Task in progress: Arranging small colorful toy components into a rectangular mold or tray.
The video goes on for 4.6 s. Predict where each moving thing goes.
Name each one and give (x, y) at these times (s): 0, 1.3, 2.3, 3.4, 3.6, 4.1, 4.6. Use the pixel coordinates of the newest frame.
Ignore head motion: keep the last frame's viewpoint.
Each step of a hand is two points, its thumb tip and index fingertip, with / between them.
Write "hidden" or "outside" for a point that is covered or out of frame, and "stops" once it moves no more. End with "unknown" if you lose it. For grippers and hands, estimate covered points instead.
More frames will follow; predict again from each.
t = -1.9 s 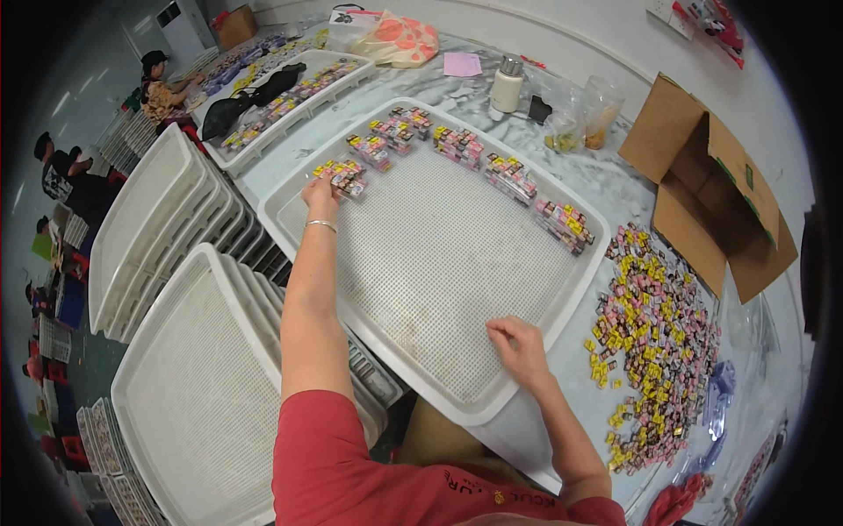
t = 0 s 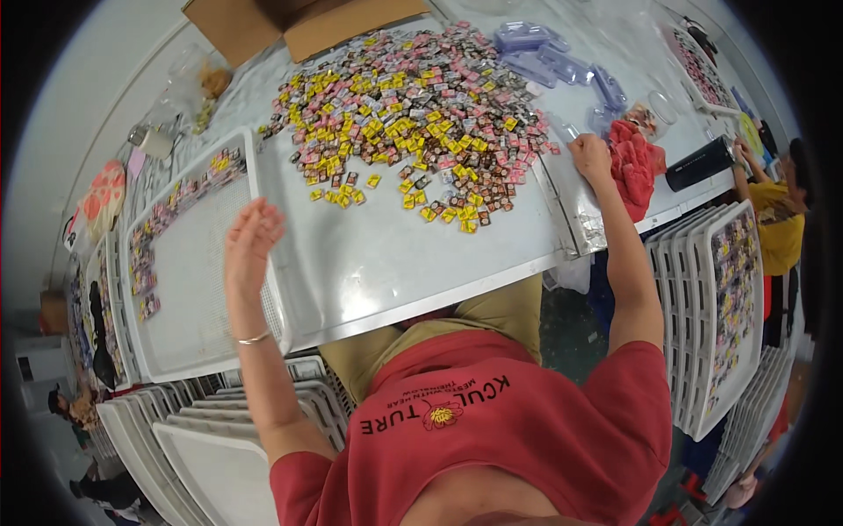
clear rectangular plastic mold: (564, 130) (432, 181) (381, 251) stops
small pink toy piece: hidden hidden hidden hidden (451, 170) (374, 258) (367, 256)
left hand: (255, 215)/(264, 201) (423, 206)/(414, 200) (367, 259)/(363, 256) (383, 199)/(381, 195) (394, 161)/(394, 156) (389, 175)/(382, 169) (381, 228)/(375, 220)
right hand: (572, 143)/(576, 145) (460, 168)/(462, 163) (415, 211)/(416, 206) (441, 164)/(433, 153) (448, 175)/(439, 161) (383, 248)/(381, 245) (390, 205)/(388, 201)

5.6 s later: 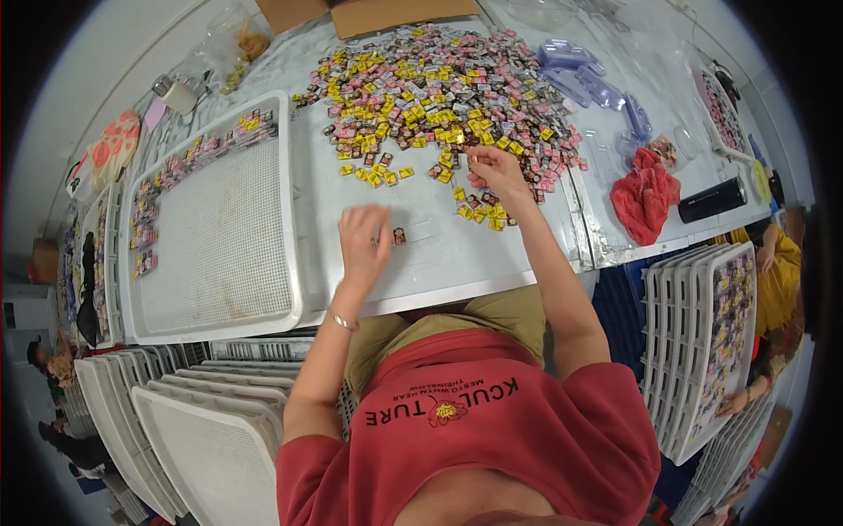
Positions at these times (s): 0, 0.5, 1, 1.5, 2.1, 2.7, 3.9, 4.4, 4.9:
small black toy piece: hidden hidden hidden hidden hidden hidden (392, 199) (407, 235) (405, 237)
left hand: (386, 225)/(389, 214) (395, 163)/(391, 154) (393, 183)/(400, 187) (409, 85)/(405, 83) (405, 84)/(404, 85) (364, 177)/(377, 166) (393, 199)/(396, 198) (407, 213)/(403, 211) (401, 225)/(401, 222)
right hand: (472, 162)/(466, 154) (505, 129)/(503, 128) (469, 96)/(472, 92) (496, 116)/(488, 116) (467, 71)/(458, 66) (474, 107)/(463, 95) (404, 194)/(402, 186) (434, 196)/(434, 200) (429, 217)/(424, 221)

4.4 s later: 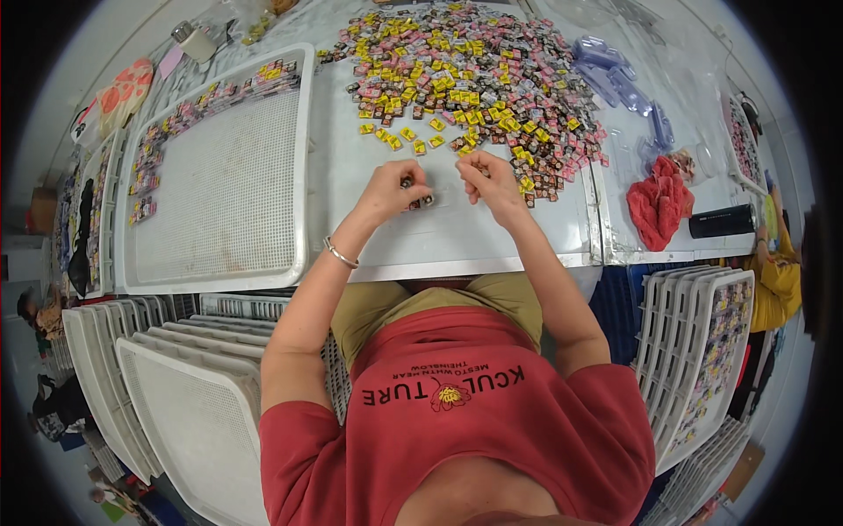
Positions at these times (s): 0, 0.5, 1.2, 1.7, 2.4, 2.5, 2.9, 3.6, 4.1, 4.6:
small yellow toy piece: hidden hidden hidden hidden hidden hidden (434, 124) (450, 185) (444, 190) (433, 185)
left hand: (426, 179)/(422, 176) (418, 191)/(417, 188) (403, 201)/(404, 191) (369, 161)/(396, 161) (396, 167)/(406, 142) (390, 167)/(395, 145) (379, 178)/(384, 155) (425, 229)/(420, 197) (427, 219)/(424, 200) (422, 182)/(427, 189)
right hand: (457, 166)/(455, 170) (447, 187)/(442, 190) (435, 205)/(431, 192) (427, 190)/(422, 178) (478, 167)/(474, 150) (480, 173)/(474, 156) (438, 143)/(432, 136) (448, 188)/(443, 176) (448, 186)/(439, 184) (443, 189)/(436, 183)

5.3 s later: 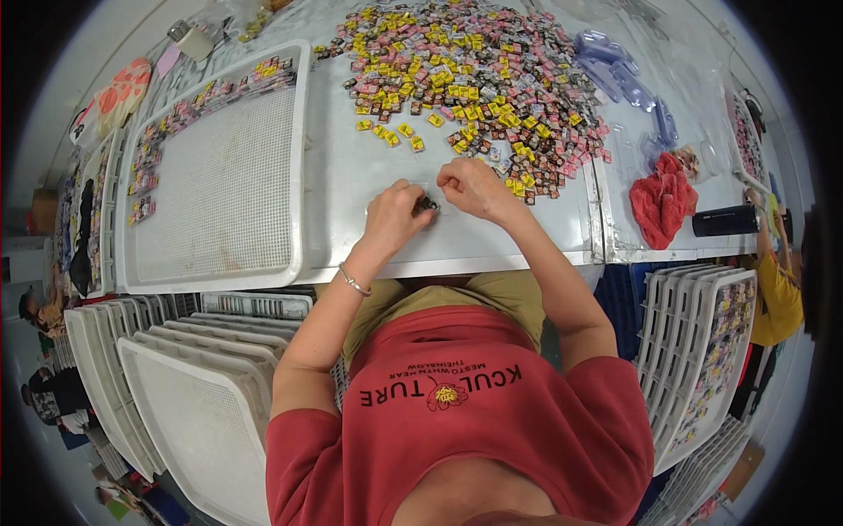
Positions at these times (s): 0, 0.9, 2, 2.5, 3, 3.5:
small yellow toy piece: hidden (430, 211) (429, 194) stops
small brown toy piece: hidden hidden (379, 191) (397, 182) (454, 176) (442, 192)
left hand: (429, 211)/(421, 198) (411, 228)/(412, 200) (351, 155)/(393, 160) (350, 147)/(397, 137) (397, 189)/(394, 167) (434, 237)/(430, 196)
right hand: (447, 189)/(444, 186) (433, 202)/(438, 197) (440, 173)/(433, 164) (398, 190)/(397, 176) (456, 173)/(452, 168) (444, 184)/(443, 184)

